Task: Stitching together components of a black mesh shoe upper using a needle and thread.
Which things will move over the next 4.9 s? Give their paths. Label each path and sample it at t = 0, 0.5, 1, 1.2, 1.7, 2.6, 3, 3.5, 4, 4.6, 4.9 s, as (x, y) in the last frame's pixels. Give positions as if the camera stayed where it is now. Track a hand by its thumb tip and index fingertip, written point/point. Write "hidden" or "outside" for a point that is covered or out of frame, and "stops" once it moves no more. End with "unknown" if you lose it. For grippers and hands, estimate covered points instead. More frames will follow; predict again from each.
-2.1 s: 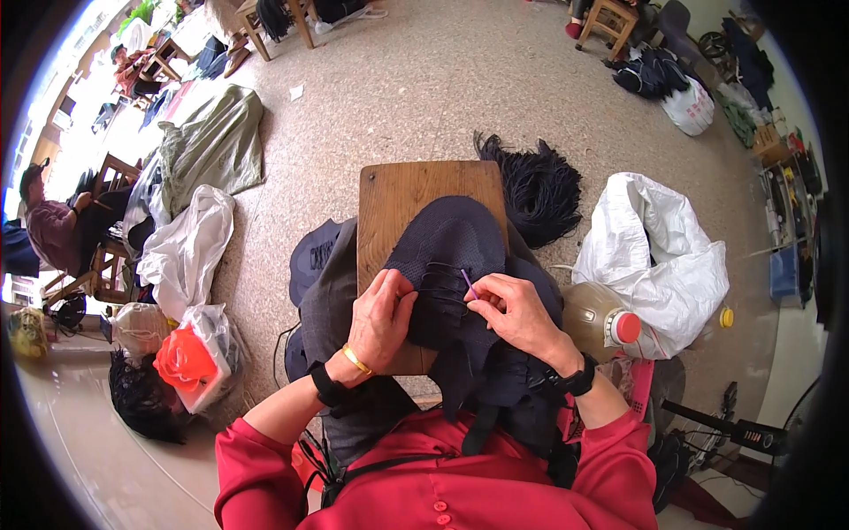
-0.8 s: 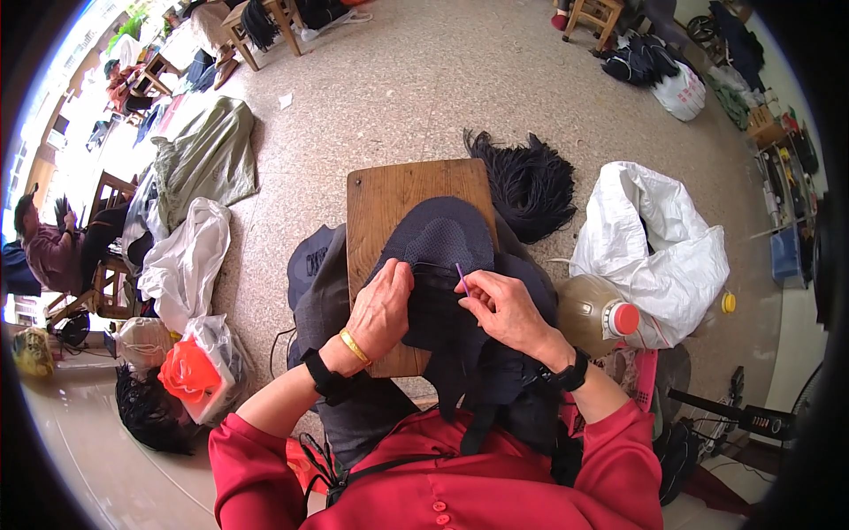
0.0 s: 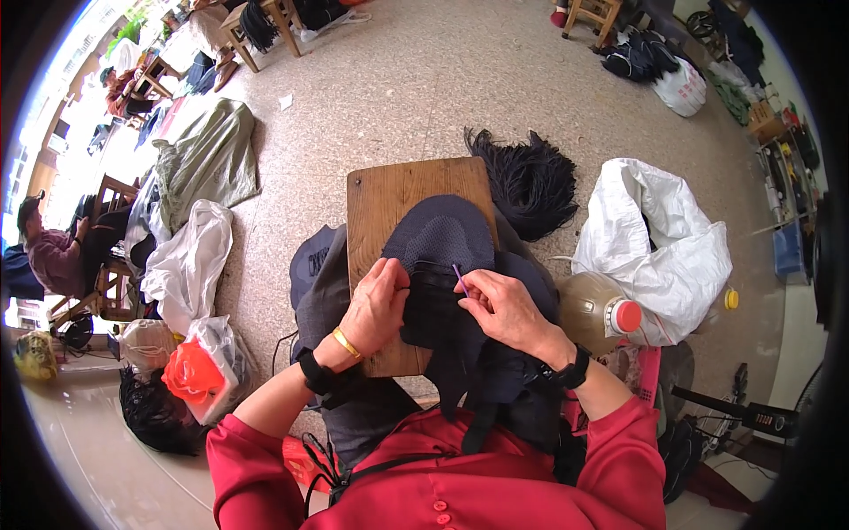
purple needle: (460, 280) (459, 280) (458, 281) (457, 281) (454, 280) (419, 288) (420, 275) (455, 282) stops

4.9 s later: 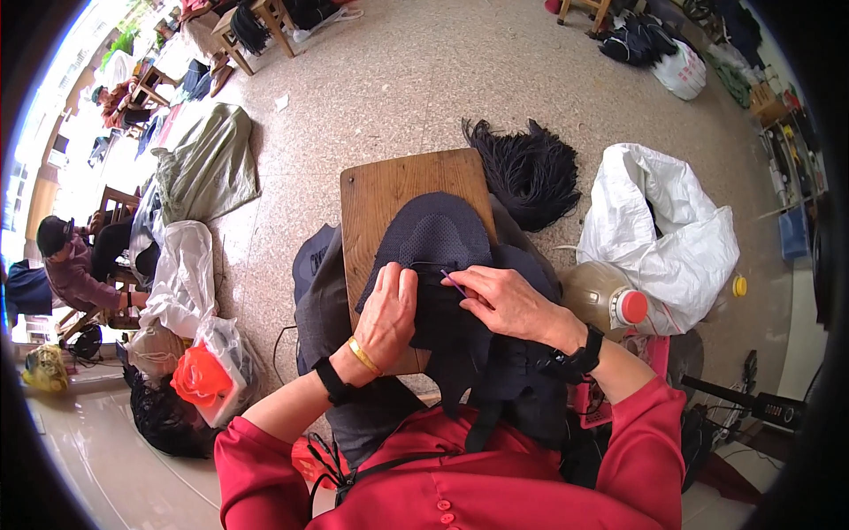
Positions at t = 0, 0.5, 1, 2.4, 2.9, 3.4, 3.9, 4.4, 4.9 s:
dark mesh shoe upper: (431, 269) (433, 268) (433, 270) (430, 277) (433, 287) (443, 309) (424, 322) (497, 329) (499, 332)
purple needle: (452, 281) (455, 278) (458, 266) (462, 259) (480, 256) (548, 262) (544, 252) (540, 261) (533, 261)
left hand: (401, 303)/(410, 286) (404, 298)/(397, 284) (402, 297)/(396, 281) (396, 294)/(365, 275) (391, 284)/(371, 286) (400, 323)/(382, 280) (382, 331)/(384, 293) (451, 343)/(435, 337) (463, 339)/(438, 318)
right hand: (463, 301)/(449, 279) (464, 302)/(460, 276) (461, 288)/(465, 274) (465, 281)/(473, 272) (479, 273)/(482, 271) (538, 274)/(539, 272) (537, 270)/(538, 265) (535, 272)/(532, 270) (523, 281)/(527, 279)

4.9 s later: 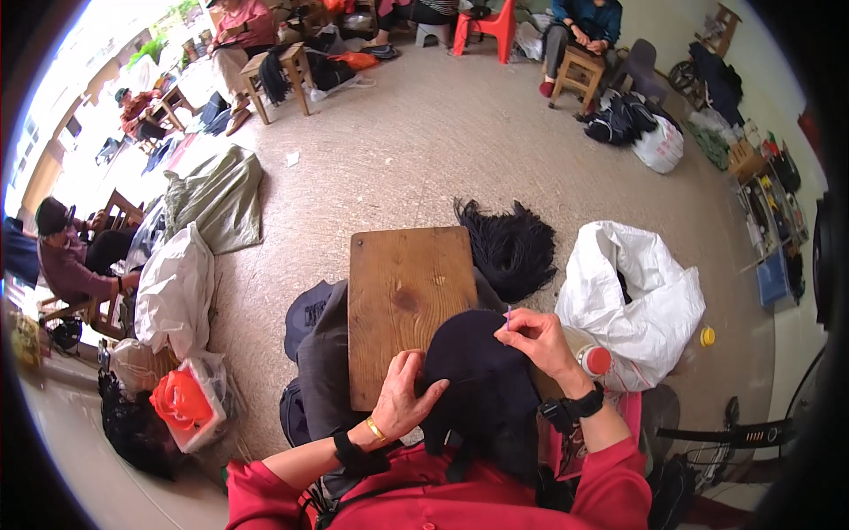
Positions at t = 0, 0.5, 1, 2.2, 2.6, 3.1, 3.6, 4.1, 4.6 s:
dark mesh shoe upper: (478, 378) (437, 367) (417, 351) (427, 354) (394, 344) (273, 303) (292, 313) (325, 326) (333, 329)
purple needle: (508, 318) (483, 288) (444, 256) stops
left hand: (446, 383)/(425, 364) (411, 365)/(399, 336) (389, 353)/(371, 333) (407, 358)/(399, 328) (369, 349)/(368, 326) (249, 307)/(247, 300) (273, 314)/(271, 313) (314, 330)/(310, 332) (327, 342)/(309, 376)
right hand: (499, 335)/(503, 334) (477, 304)/(477, 307) (448, 269)/(458, 265) (439, 303)/(442, 299) (412, 307)/(417, 298) (430, 324)/(428, 317) (439, 328)/(437, 321) (448, 334)/(445, 327) (453, 331)/(452, 325)

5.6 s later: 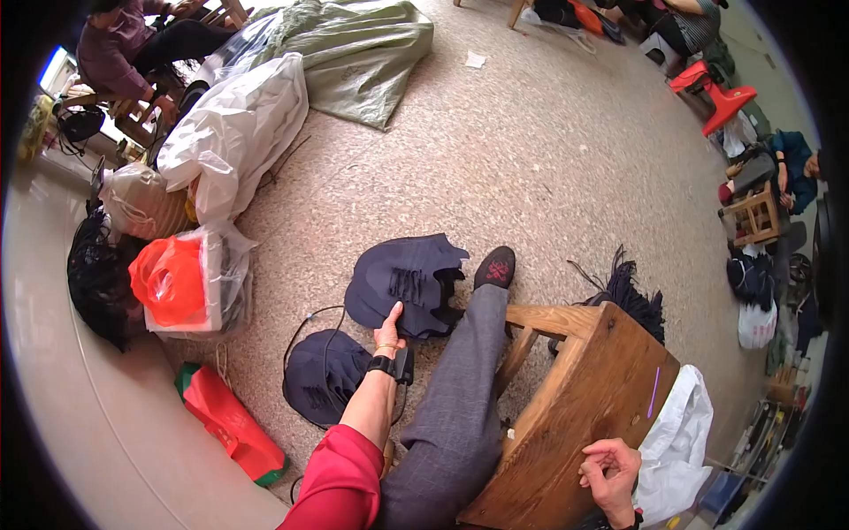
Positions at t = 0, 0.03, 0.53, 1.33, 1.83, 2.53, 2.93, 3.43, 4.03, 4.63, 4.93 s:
dark mesh shoe upper: (403, 281) (408, 281) (409, 274) (455, 223) (541, 506) (538, 521) (534, 508) (534, 525) (532, 518) (525, 515) (521, 520)
stack of dark shoe uppers: (407, 291) (412, 292) (415, 285) (637, 379) hidden hidden outside hidden hidden hidden hidden
left hand: (405, 302)/(392, 308) (403, 301)/(392, 307) (401, 296)/(393, 297) (429, 272)/(440, 233) (509, 497)/(518, 443) (517, 509)/(516, 453) (504, 445)/(489, 400) (503, 465)/(511, 449) (490, 465)/(510, 425) (505, 489)/(479, 412) (509, 496)/(485, 418)
right hand: (589, 459)/(592, 452) (588, 459)/(592, 452) (587, 461)/(592, 452) (604, 436)/(601, 417) (655, 513)/(609, 467) (593, 529)/(606, 480) (589, 511)/(609, 477) (581, 521)/(604, 501) (594, 517)/(607, 497) (573, 527)/(601, 506) outside/(597, 513)

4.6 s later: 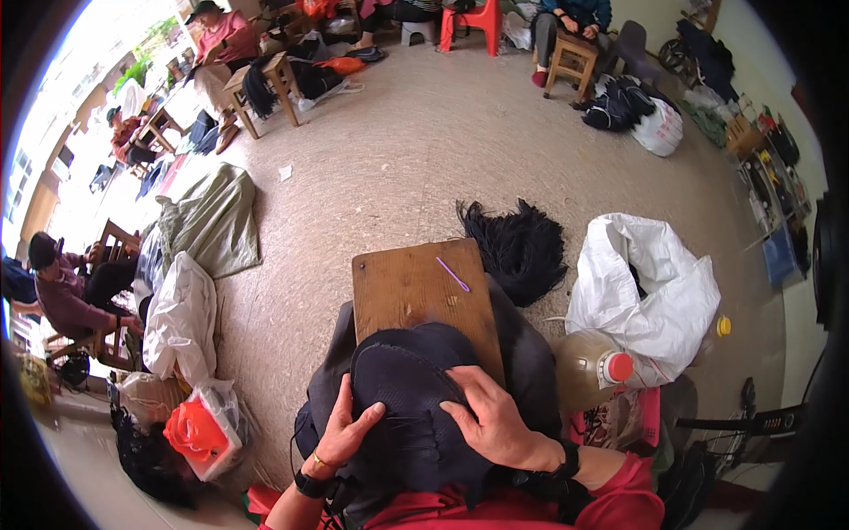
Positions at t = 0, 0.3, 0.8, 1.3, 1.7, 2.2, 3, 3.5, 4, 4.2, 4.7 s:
dark mesh shoe upper: (414, 417) (400, 421) (426, 415) (457, 400) (402, 402) (376, 400) (348, 393) (332, 396) (317, 397) stops
stack of dark shoe uppers: (419, 397) (412, 399) (428, 402) (461, 393) (416, 401) (402, 407) (370, 410) (355, 411) (338, 416) stops
left hand: (384, 405)/(350, 372) (383, 407)/(350, 371) (400, 401)/(372, 381) (412, 401)/(382, 383) (381, 398)/(363, 388) (354, 387)/(345, 382) (310, 379)/(294, 358) (295, 379)/(274, 357) (281, 373)/(262, 353) stops
right hand: (445, 403)/(447, 373) (447, 407)/(450, 380) (474, 390)/(484, 372) (476, 394)/(494, 355) (447, 391)/(471, 345) (518, 427)/(522, 406) (571, 441)/(572, 437) (581, 430)/(582, 429) stops

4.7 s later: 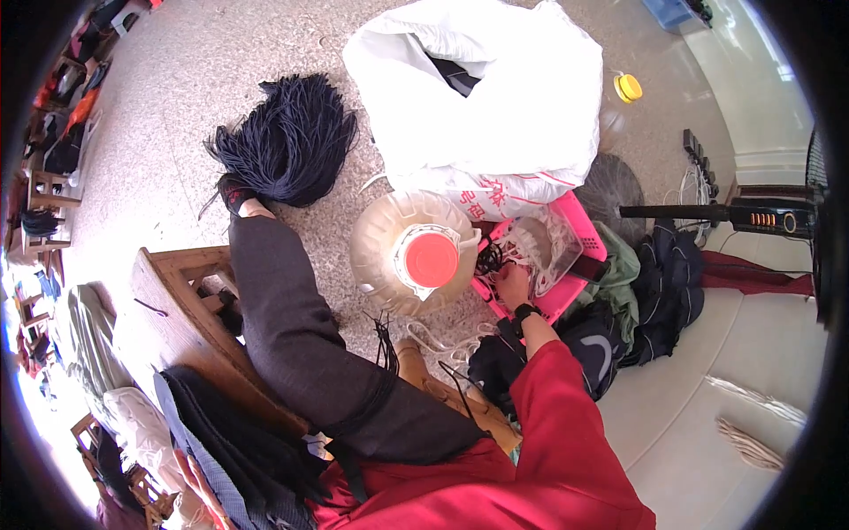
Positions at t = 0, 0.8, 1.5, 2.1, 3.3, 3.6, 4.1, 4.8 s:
dark mesh shoe upper: (210, 453) (229, 438) (255, 406) (264, 384) (281, 380) (279, 387) (292, 374) (288, 384)
stack of dark shoe uppers: (239, 448) (256, 427) (267, 409) (276, 399) (294, 399) (291, 404) (303, 391) (300, 400)
stack of dark shoe uppers: (243, 485) (243, 485) (243, 485) (243, 485) (307, 402) (300, 406) (294, 414) (288, 419)
white cord: (494, 276) (493, 300) (292, 348) (254, 320) (225, 246) (221, 255) (232, 242) hidden
left hand: (185, 446)/(170, 436) (201, 442)/(190, 432) (207, 455)/(198, 453) (224, 462)/(229, 468) (319, 420)/(346, 426) (314, 421)/(327, 431) (299, 423)/(317, 439) (296, 428)/(305, 441)
right hand: (499, 272)/(501, 271) (493, 298)/(491, 296) (301, 350)/(306, 348) (253, 313)/(244, 303) (227, 257)/(229, 239) (225, 267)/(228, 251) (242, 255)/(244, 245) (233, 269)/(246, 265)

